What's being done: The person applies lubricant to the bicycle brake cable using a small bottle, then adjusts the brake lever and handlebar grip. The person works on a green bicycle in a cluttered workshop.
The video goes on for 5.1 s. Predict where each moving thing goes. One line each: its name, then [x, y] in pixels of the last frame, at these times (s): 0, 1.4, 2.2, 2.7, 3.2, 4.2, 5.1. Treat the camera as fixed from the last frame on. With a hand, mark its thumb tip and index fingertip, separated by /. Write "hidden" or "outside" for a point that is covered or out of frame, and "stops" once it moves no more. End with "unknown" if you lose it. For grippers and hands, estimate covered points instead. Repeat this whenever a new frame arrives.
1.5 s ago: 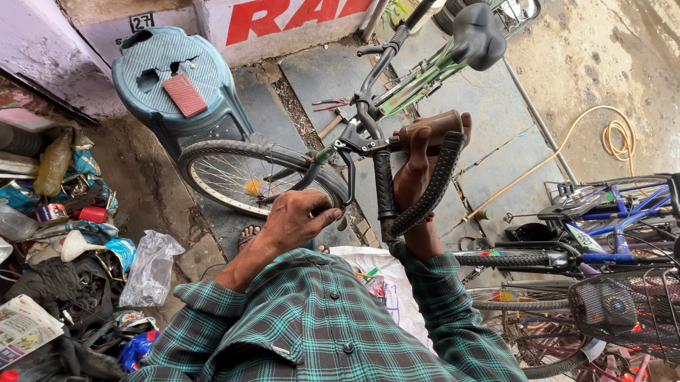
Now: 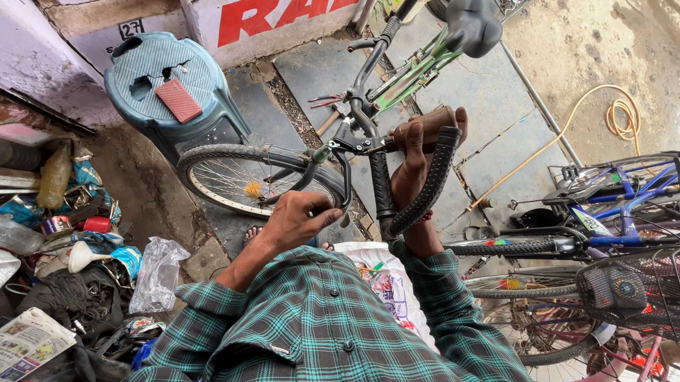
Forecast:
left hand: [338, 214]/[328, 216] [380, 201]/[379, 197] [347, 207]/[379, 199] [347, 190]/[381, 198] [346, 188]/[384, 194] [368, 190]/[378, 193] [368, 196]/[375, 193]
right hand: [419, 125]/[462, 107] [414, 131]/[459, 116] [404, 133]/[447, 111] [405, 134]/[452, 112] [406, 134]/[454, 114] [421, 134]/[459, 121] [413, 134]/[450, 121]

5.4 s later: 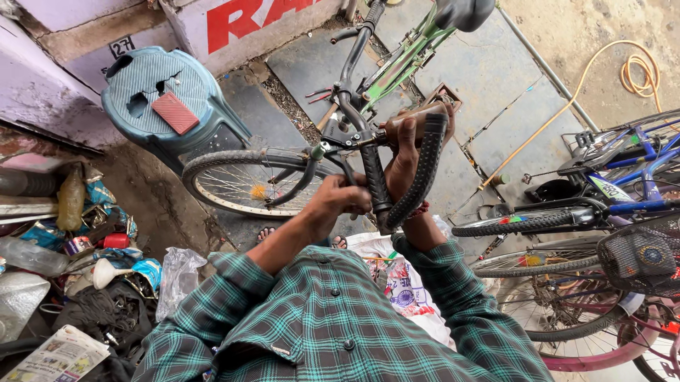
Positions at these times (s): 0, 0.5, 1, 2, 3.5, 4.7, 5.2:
black brake lever: [345, 169] [349, 170] [343, 167] [344, 164] [326, 164] stops
left hand: [367, 196]/[370, 192] [372, 188]/[378, 191] [361, 197]/[374, 188] [348, 172]/[328, 145] [325, 200]/[313, 119] [325, 207]/[316, 131] [325, 207]/[316, 131]
right hand: [411, 120]/[446, 104] [406, 123]/[445, 104] [406, 121]/[449, 104] [407, 120]/[447, 104] [397, 124]/[443, 104] stops

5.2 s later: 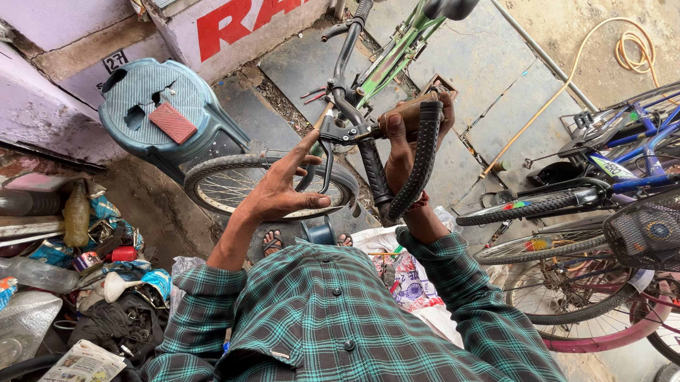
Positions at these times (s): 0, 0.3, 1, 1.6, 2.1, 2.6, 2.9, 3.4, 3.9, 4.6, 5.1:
brown oil bottle: [409, 116] [409, 116] [411, 117] [407, 122] [400, 121] [401, 123] [401, 126] [428, 137] [442, 151] [455, 152] [461, 154]
left hand: [328, 205]/[314, 130] [328, 203]/[313, 130] [316, 191]/[313, 132] [358, 192]/[360, 198] [360, 195]/[340, 207] [351, 181]/[350, 196] [317, 171]/[353, 185] [339, 178]/[374, 160] [319, 188]/[368, 173] [353, 182]/[366, 176] [352, 188]/[376, 169]
right hand: [395, 118]/[445, 95] [394, 119]/[445, 95] [405, 118]/[445, 99] [398, 114]/[438, 102] [392, 116]/[429, 100] [393, 119]/[424, 104] [403, 114]/[428, 108] [460, 126]/[433, 119] [474, 154]/[453, 138] [489, 157]/[466, 133] [494, 158]/[471, 132]

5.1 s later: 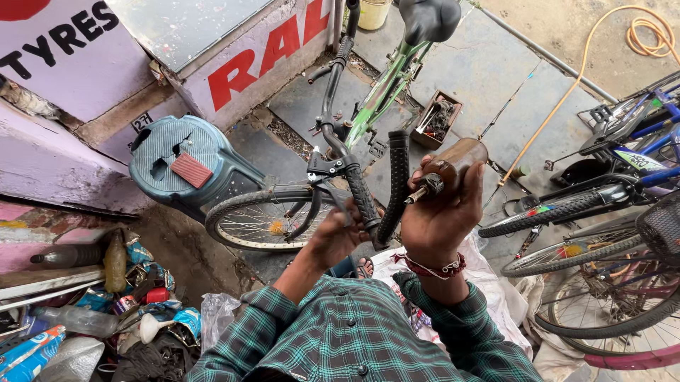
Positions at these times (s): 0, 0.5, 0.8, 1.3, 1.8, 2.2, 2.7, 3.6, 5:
left hand: [352, 213]/[376, 192] [336, 220]/[373, 200] [362, 227]/[371, 200] [364, 223]/[377, 205] [360, 228]/[378, 203] [335, 218]/[377, 203] [306, 211]/[371, 198] [344, 214]/[313, 179] [335, 204]/[296, 176]
right hand: [484, 169]/[460, 146] [487, 169]/[465, 148] [488, 171]/[463, 147] [491, 177]/[471, 155] [490, 179]/[468, 155] [484, 177]/[464, 157] [487, 173]/[467, 152] [490, 176]/[468, 155] [486, 176]/[457, 156]

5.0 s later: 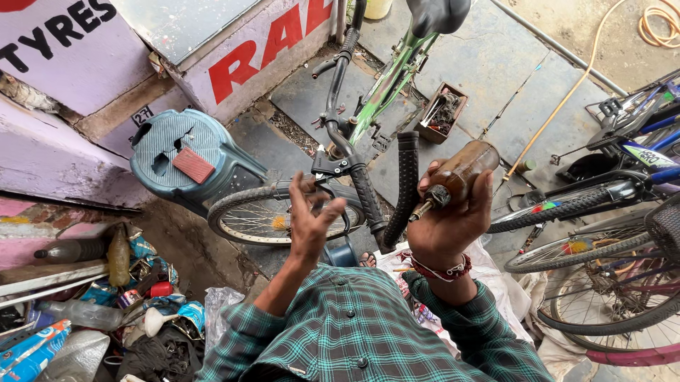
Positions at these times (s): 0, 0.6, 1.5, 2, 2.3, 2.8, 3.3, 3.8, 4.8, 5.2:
brown oil bottle: [462, 173] [461, 179] [465, 190] [464, 190] [464, 190] [461, 191] [455, 197] [454, 198] [446, 206] [447, 203]
black brake lever: [331, 194] [322, 197] [334, 199] [333, 199] [334, 198] [319, 198] [331, 200] [328, 203] [319, 198] [314, 197]
left hand: [339, 202]/[299, 173] [326, 212]/[315, 166] [346, 210]/[309, 180] [347, 209]/[319, 182] [349, 207]/[320, 180] [324, 225]/[287, 174] [352, 217]/[309, 176] [344, 219]/[304, 180] [331, 218]/[305, 178] [316, 217]/[291, 177]
right hand: [495, 177]/[466, 155] [494, 183]/[457, 161] [491, 198]/[472, 164] [492, 199]/[466, 169] [493, 199]/[466, 167] [488, 201]/[464, 168] [481, 208]/[460, 172] [475, 207]/[468, 171] [465, 215]/[463, 182] [467, 212]/[462, 180]

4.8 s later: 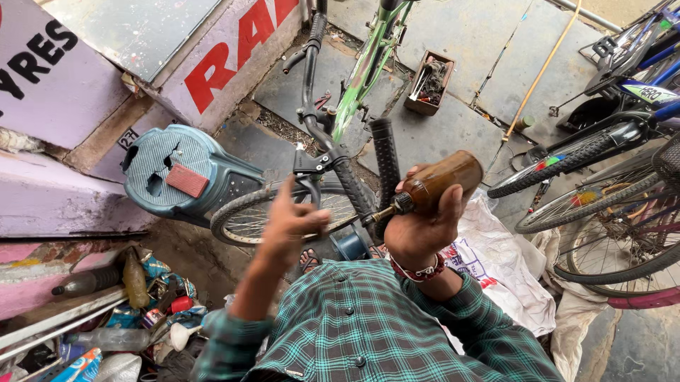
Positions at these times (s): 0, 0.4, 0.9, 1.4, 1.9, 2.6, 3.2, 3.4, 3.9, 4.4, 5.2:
black brake lever: [314, 193] [309, 194] [314, 192] [329, 190] [327, 195] [326, 196] [313, 195] [314, 195] stops
left hand: [329, 212]/[298, 175] [314, 213]/[284, 176] [327, 214]/[299, 179] [337, 200]/[343, 191] [291, 204]/[334, 215] [297, 202]/[337, 220] [295, 201]/[318, 227] [303, 201]/[322, 224] [303, 207]/[331, 227] [318, 203]/[330, 220] [322, 204]/[331, 228]

